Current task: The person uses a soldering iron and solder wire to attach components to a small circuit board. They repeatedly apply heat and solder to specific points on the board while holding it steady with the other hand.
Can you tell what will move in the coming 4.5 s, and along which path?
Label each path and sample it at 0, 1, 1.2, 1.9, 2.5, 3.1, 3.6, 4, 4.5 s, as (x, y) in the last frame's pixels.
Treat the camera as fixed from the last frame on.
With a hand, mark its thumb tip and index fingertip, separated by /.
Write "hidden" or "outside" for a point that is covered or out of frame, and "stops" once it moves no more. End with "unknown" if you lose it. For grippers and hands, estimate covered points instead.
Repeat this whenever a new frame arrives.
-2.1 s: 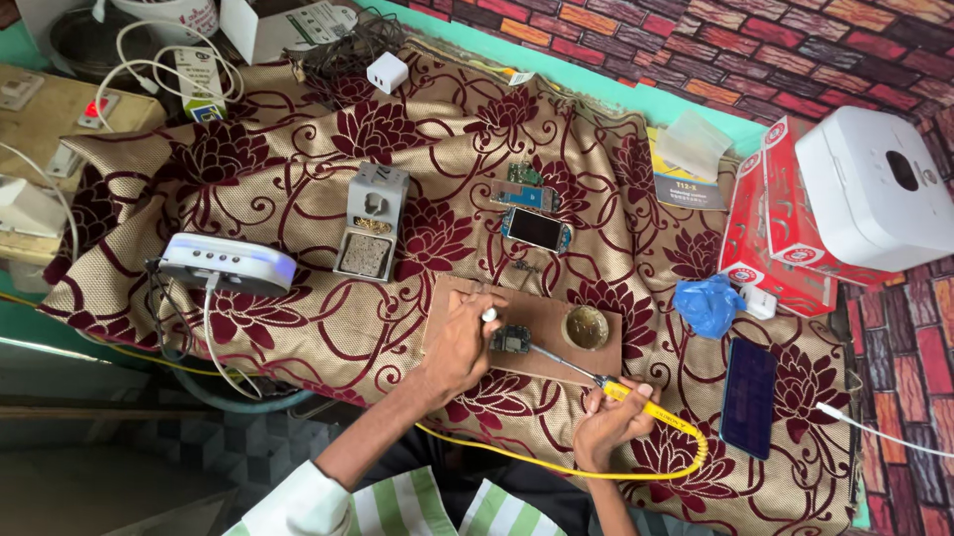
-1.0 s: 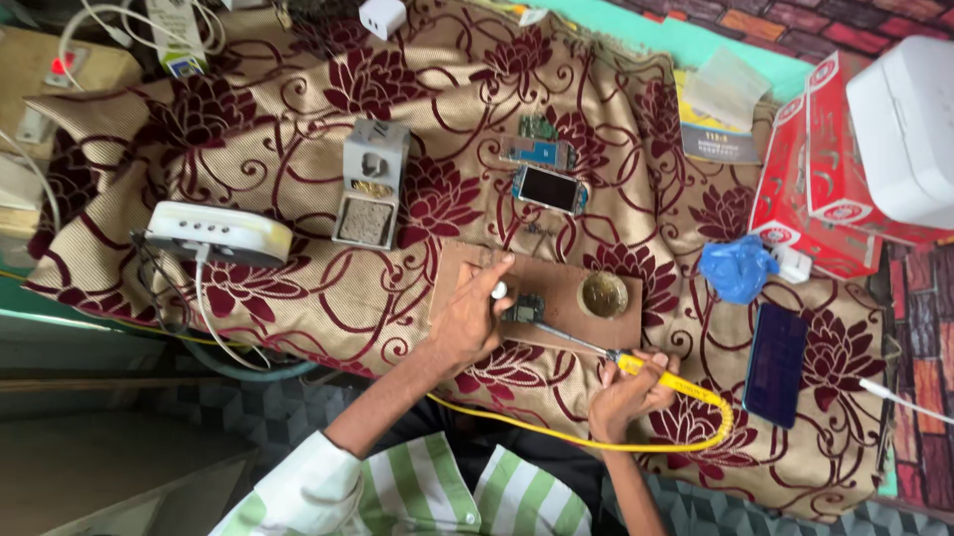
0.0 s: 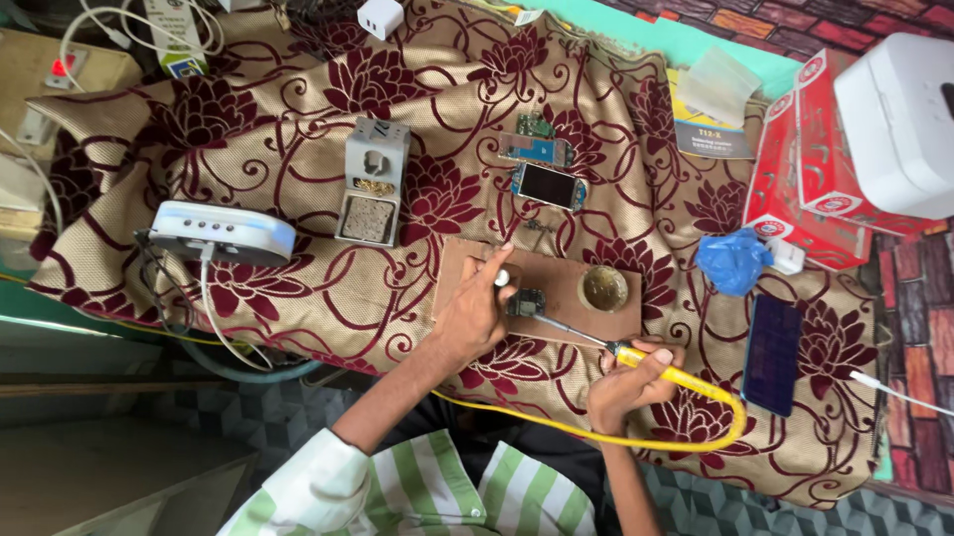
right hand: (668, 352)/(642, 351) (671, 350)/(639, 349) (668, 350)/(639, 347) (668, 347)/(638, 348) (665, 343)/(641, 348) (645, 346)/(626, 350) (672, 356)/(641, 355) (669, 353)/(640, 353) (666, 349)/(642, 349)

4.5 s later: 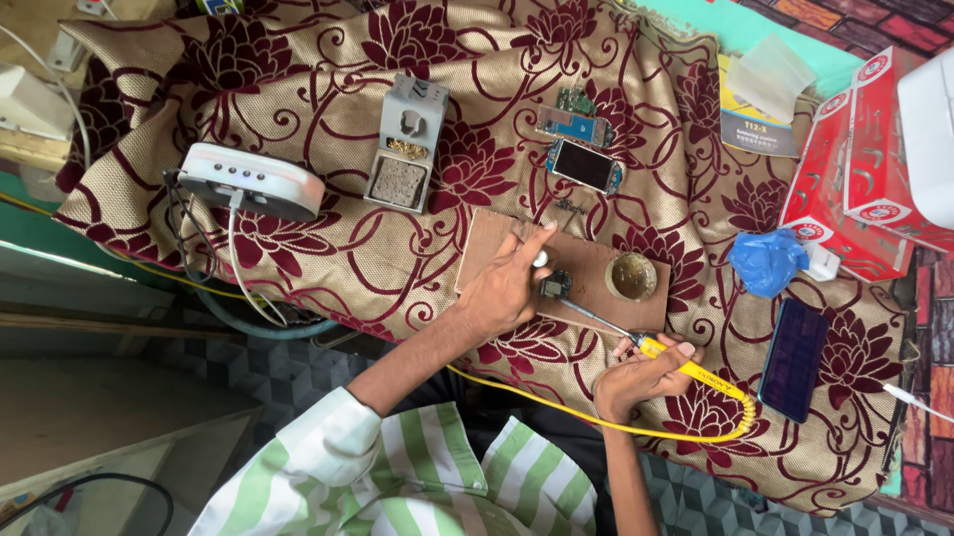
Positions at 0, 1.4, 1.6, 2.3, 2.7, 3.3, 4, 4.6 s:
yellow soldering iron: (650, 347) (647, 348) (651, 352) (696, 344) (687, 341) (693, 339) (671, 353) (655, 351)
left hand: (540, 274)/(547, 219) (537, 276)/(546, 220) (530, 285)/(548, 224) (526, 283)/(542, 223) (522, 281)/(542, 221) stops
right hand: (693, 346)/(667, 344) (687, 345)/(665, 344) (692, 346)/(666, 349) (724, 367)/(718, 351) (718, 353)/(707, 345) (728, 348)/(710, 344) (714, 384)/(688, 355) (704, 364)/(669, 356)

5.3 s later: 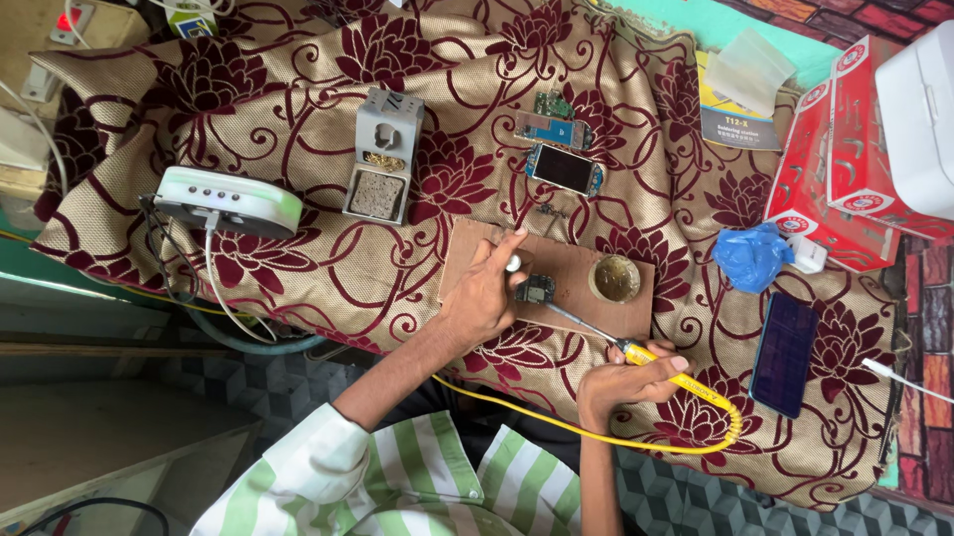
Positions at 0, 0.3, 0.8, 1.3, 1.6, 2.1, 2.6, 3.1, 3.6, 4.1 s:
right hand: (689, 361)/(652, 357) (702, 363)/(659, 352) (697, 354)/(656, 348) (692, 351)/(650, 347) (693, 350)/(651, 347) (693, 359)/(661, 342) (686, 349)/(652, 338) (689, 348)/(653, 343) (690, 349)/(660, 346) (681, 343)/(651, 344)

